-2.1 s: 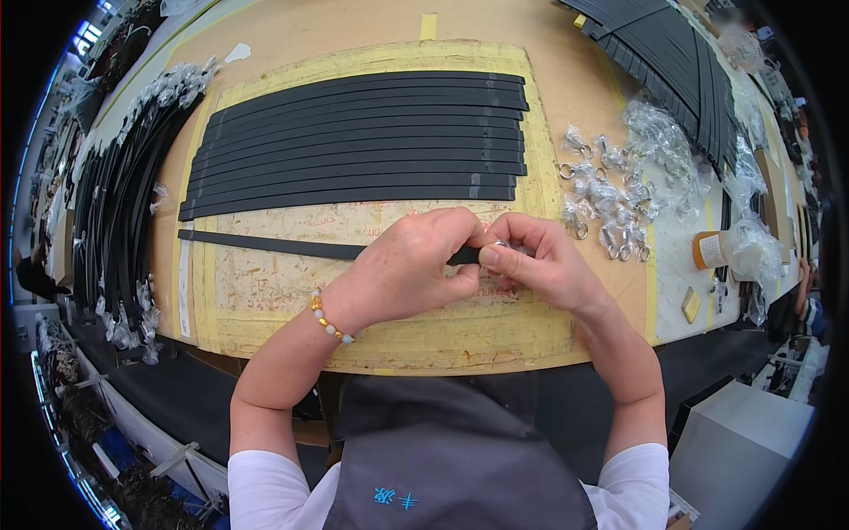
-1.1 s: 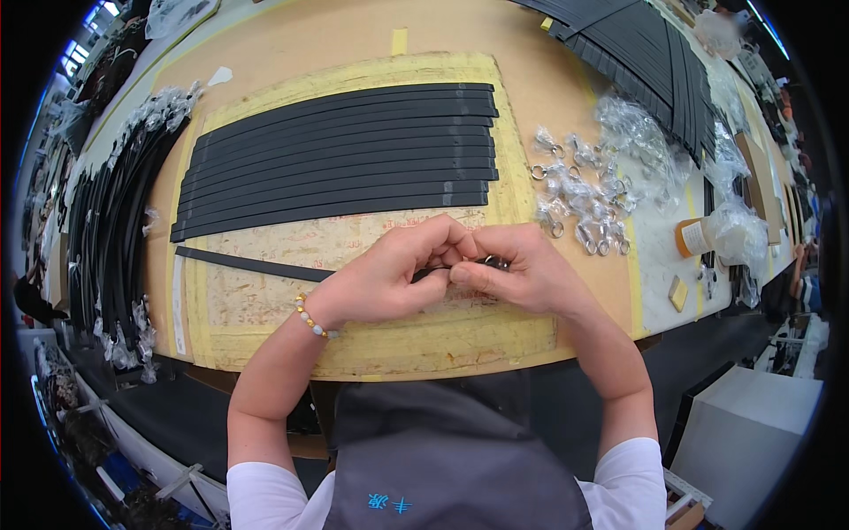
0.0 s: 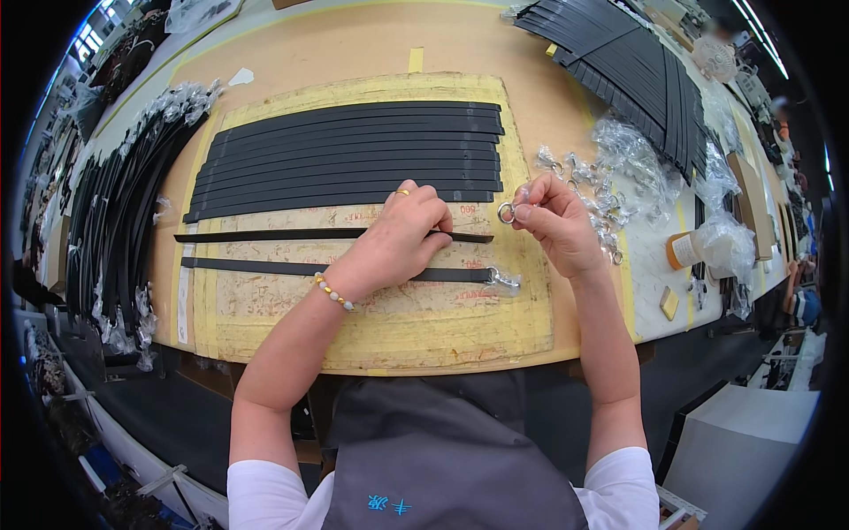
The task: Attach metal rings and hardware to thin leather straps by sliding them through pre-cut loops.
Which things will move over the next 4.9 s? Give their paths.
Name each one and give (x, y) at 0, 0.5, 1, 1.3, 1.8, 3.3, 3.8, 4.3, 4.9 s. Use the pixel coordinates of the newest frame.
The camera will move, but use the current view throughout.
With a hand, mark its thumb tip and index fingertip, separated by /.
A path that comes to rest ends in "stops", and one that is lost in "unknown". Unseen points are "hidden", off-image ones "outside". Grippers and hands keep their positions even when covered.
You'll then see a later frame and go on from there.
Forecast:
black leather strap: (329, 235) (332, 234) (339, 238) (340, 240) (341, 244) (333, 263) (333, 257) (334, 256) (334, 240)
plastic-wrapped metal clasp: (512, 208) (518, 207) (494, 222) (482, 234) (487, 263) (499, 258) (489, 255) (488, 257) (502, 257)
left hand: (442, 235)/(440, 224) (445, 223)/(450, 209) (464, 245)/(464, 223) (461, 253)/(462, 229) (465, 273)/(469, 257) (459, 270)/(461, 252) (457, 270)/(460, 252) (453, 270)/(468, 250) (448, 256)/(470, 237)
right hand: (522, 208)/(533, 199) (526, 211)/(540, 201) (505, 225)/(513, 207) (503, 237)/(494, 216) (485, 266)/(473, 256) (468, 263)/(469, 266) (470, 259)/(471, 265) (472, 261)/(458, 267) (472, 261)/(480, 270)

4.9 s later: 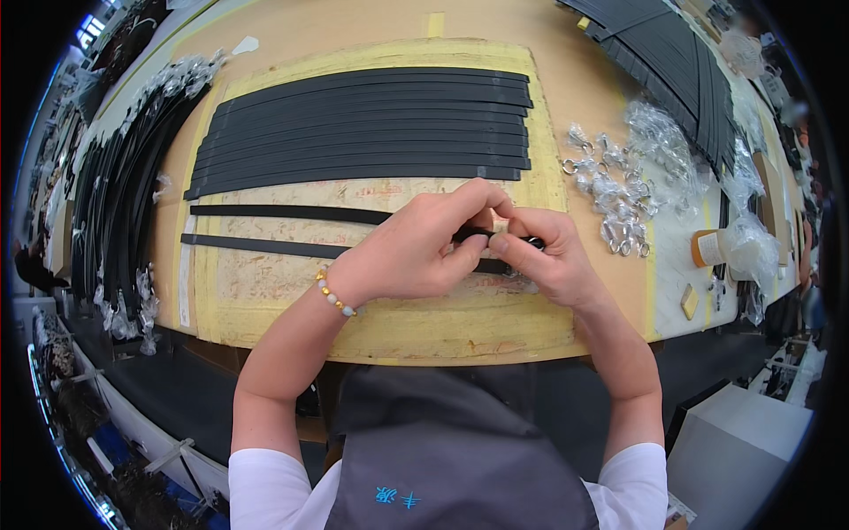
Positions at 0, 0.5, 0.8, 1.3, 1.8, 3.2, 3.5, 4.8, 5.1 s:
black leather strap: (345, 215) (318, 206) stops
black leather strap: (348, 172) (329, 176) (342, 147) (354, 138) (336, 174) (344, 221) (349, 223) (339, 231) (346, 229)
plastic-wrapped metal clasp: hidden hidden (601, 137) (629, 164) (582, 171) (518, 242) (518, 237) (509, 234) (521, 241)
left hand: (472, 239)/(498, 219) (515, 216)/(509, 197) (540, 192)/(520, 142) (534, 174)/(532, 150) (547, 201)/(549, 178) (489, 254)/(493, 235) (490, 256)/(500, 234) (480, 252)/(487, 231) (479, 255)/(503, 227)
right hand: (499, 245)/(506, 255) (603, 160)/(595, 142) (607, 149)/(608, 135) (625, 154)/(638, 139) (604, 169)/(596, 143) (527, 240)/(512, 225) (498, 250)/(490, 243) (494, 243)/(494, 249) (491, 247)/(489, 245)

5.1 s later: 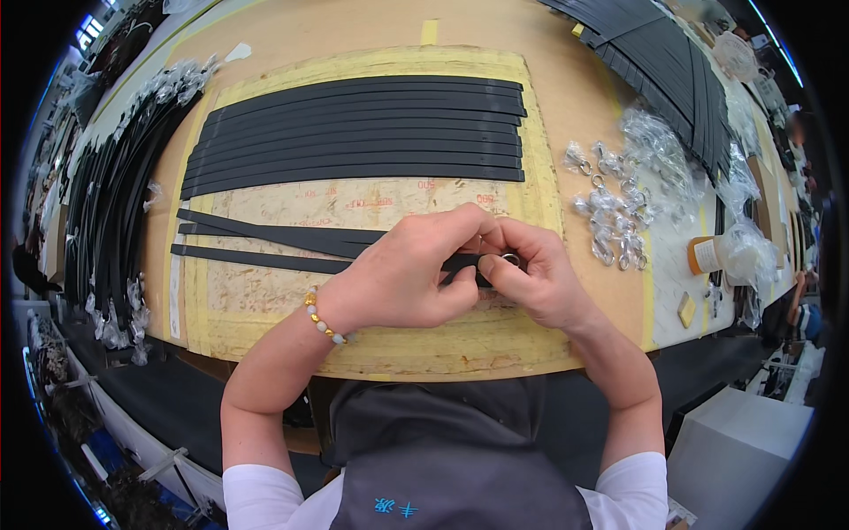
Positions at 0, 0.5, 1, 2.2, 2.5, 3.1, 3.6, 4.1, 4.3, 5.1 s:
black leather strap: (332, 246) (350, 228) (262, 221) stops
black leather strap: (345, 172) (345, 172) (340, 177) (337, 207) (341, 211) (342, 219) stops
plastic-wrapped metal clasp: (511, 258) (538, 253) (552, 267) (552, 267) hidden hidden hidden hidden hidden hidden
plastic-wrapped metal clasp: hidden hidden (585, 148) (530, 209) (517, 225) (518, 235) (532, 273) stops
left hand: (468, 272)/(493, 243) (472, 222)/(477, 213) (469, 191)/(461, 175) (487, 220)/(489, 195) (497, 233)/(500, 210) (496, 249)/(503, 228) (487, 251)/(490, 225) stops
right hand: (481, 263)/(479, 260) (584, 156)/(586, 143) (576, 161)/(574, 149) (553, 202)/(543, 192) (552, 217)/(544, 202) (505, 242)/(502, 237) (512, 240)/(511, 244) (508, 241)/(511, 247) (509, 241)/(510, 248) (510, 234)/(510, 247)

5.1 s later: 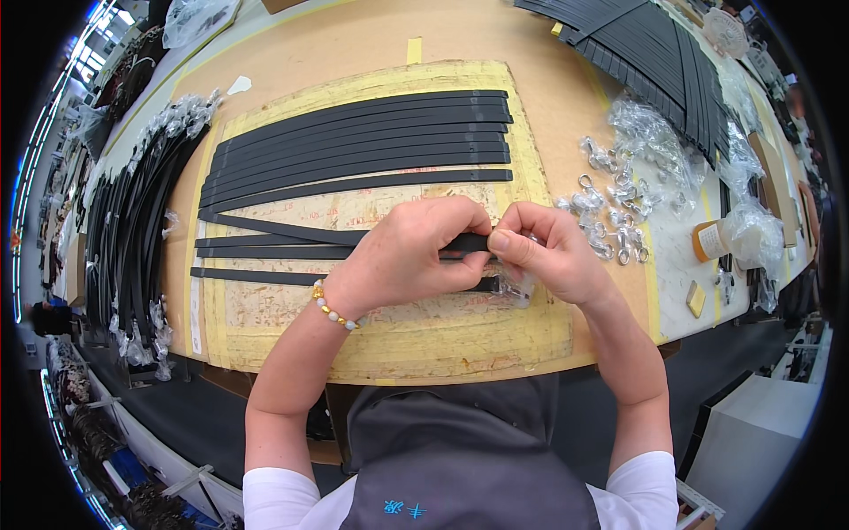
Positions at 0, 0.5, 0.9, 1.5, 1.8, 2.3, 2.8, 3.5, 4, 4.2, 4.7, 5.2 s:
black leather strap: (342, 237) (348, 232) (356, 234) (358, 231) (345, 231) (357, 221) (355, 223) (356, 220) (349, 232) (355, 226) (329, 248) (329, 248)
black leather strap: (349, 183) (349, 183) (349, 183) (349, 183) (349, 183) (349, 183) (349, 183) (349, 183) (349, 183) (349, 183) (346, 185) (339, 214)
plastic-wrapped metal clasp: (517, 274) (511, 253) (516, 247) (527, 295) (523, 301) (517, 302) (512, 282) (507, 255) (511, 236) (512, 223) (521, 261) (521, 261)
plastic-wrapped metal clasp: hidden hidden hidden hidden hidden hidden hidden hidden hidden hidden (570, 167) (544, 182)
left hand: (476, 255)/(478, 232) (477, 267)/(480, 248) (472, 268)/(495, 230) (452, 268)/(491, 230) (458, 275)/(495, 243) (442, 265)/(483, 233) (454, 264)/(492, 237) (456, 264)/(456, 260) (459, 220)/(459, 210) (460, 212)/(456, 207) (462, 199)/(456, 177) (458, 209)/(452, 199)
right hand: (494, 238)/(498, 250) (495, 255)/(492, 257) (492, 253)/(491, 254) (491, 257)/(489, 270) (486, 262)/(483, 273) (496, 265)/(489, 283) (477, 277)/(469, 287) (492, 273)/(490, 270) (536, 184)/(536, 184) (577, 181)/(577, 169) (565, 177)/(563, 169) (555, 173)/(548, 172)

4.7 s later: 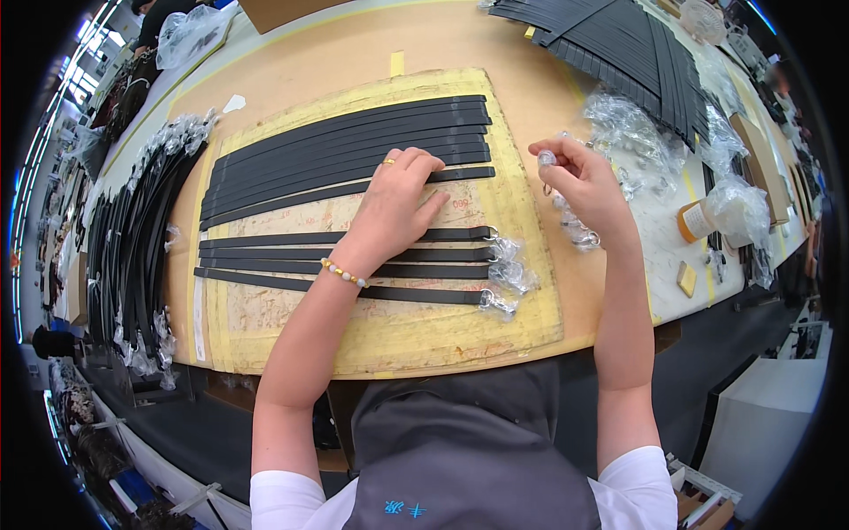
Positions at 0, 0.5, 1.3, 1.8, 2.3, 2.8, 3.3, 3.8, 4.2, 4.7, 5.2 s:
black leather strap: (341, 189) (335, 214) (335, 219) (338, 220) (341, 219) (348, 223) (346, 229) (344, 229) (342, 230) (347, 223) (347, 218)
plastic-wrapped metal clasp: (547, 160) (521, 174) (507, 187) (499, 202) (479, 224) (490, 238) (512, 265) (514, 266) (513, 270) (510, 276) (495, 233)
left hand: (448, 197)/(441, 177) (444, 205)/(438, 196) (451, 212)/(450, 188) (456, 218)/(453, 199) (461, 238)/(462, 217) (462, 249)/(469, 234) (461, 246)/(460, 222) (460, 246)/(458, 224) (461, 246)/(462, 226) (446, 249)/(467, 218) (449, 236)/(462, 214)
right hand: (543, 170)/(541, 163) (530, 165)/(525, 165) (520, 176)/(507, 170) (511, 195)/(495, 189) (509, 227)/(495, 207) (479, 242)/(475, 236) (476, 232)/(480, 237) (475, 235)/(480, 237) (472, 238)/(478, 239) (470, 241)/(472, 245) (467, 237)/(471, 246)

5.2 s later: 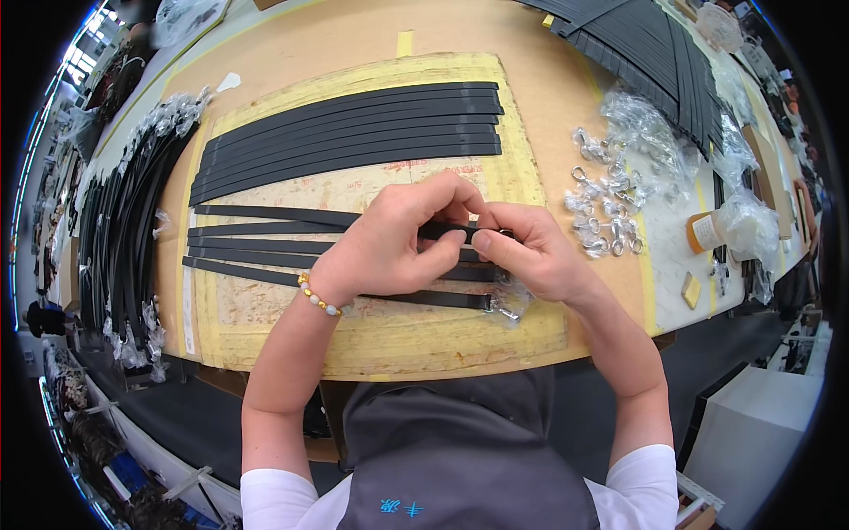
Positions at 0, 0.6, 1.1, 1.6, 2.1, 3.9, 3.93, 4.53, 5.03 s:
black leather strap: (318, 228) (332, 214) (346, 263) (305, 261) stops
black leather strap: (342, 219) (339, 199) (340, 250) (317, 227) (279, 231) (364, 265) stops
black leather strap: (341, 162) (341, 162) (341, 162) (341, 162) (341, 162) (331, 209) (331, 210) (335, 216) (341, 220)
plastic-wrapped metal clasp: hidden (550, 211) (561, 270) (557, 269) (557, 269) (557, 269) (557, 269) (557, 269) hidden
plastic-wrapped metal clasp: (505, 235) (512, 200) (515, 252) (522, 213) (525, 214) (515, 273) stops
plastic-wrapped metal clasp: hidden (574, 176) (556, 150) (543, 176) (537, 187) (517, 191) (517, 191) (489, 214) (495, 233)
left hand: (455, 238)/(472, 214) (433, 191)/(428, 189) (439, 251)/(429, 234) (441, 208)/(432, 202) (379, 211)/(371, 206) (455, 208)/(454, 183) (455, 209)/(454, 185) (469, 225)/(469, 202) (467, 238)/(478, 223)
right hand: (475, 239)/(478, 248) (582, 178)/(590, 169) (560, 168)/(564, 155) (553, 175)/(542, 168) (550, 182)/(538, 182) (534, 180)/(523, 169) (533, 182)/(522, 171) (519, 211)/(503, 196) (492, 238)/(484, 225)

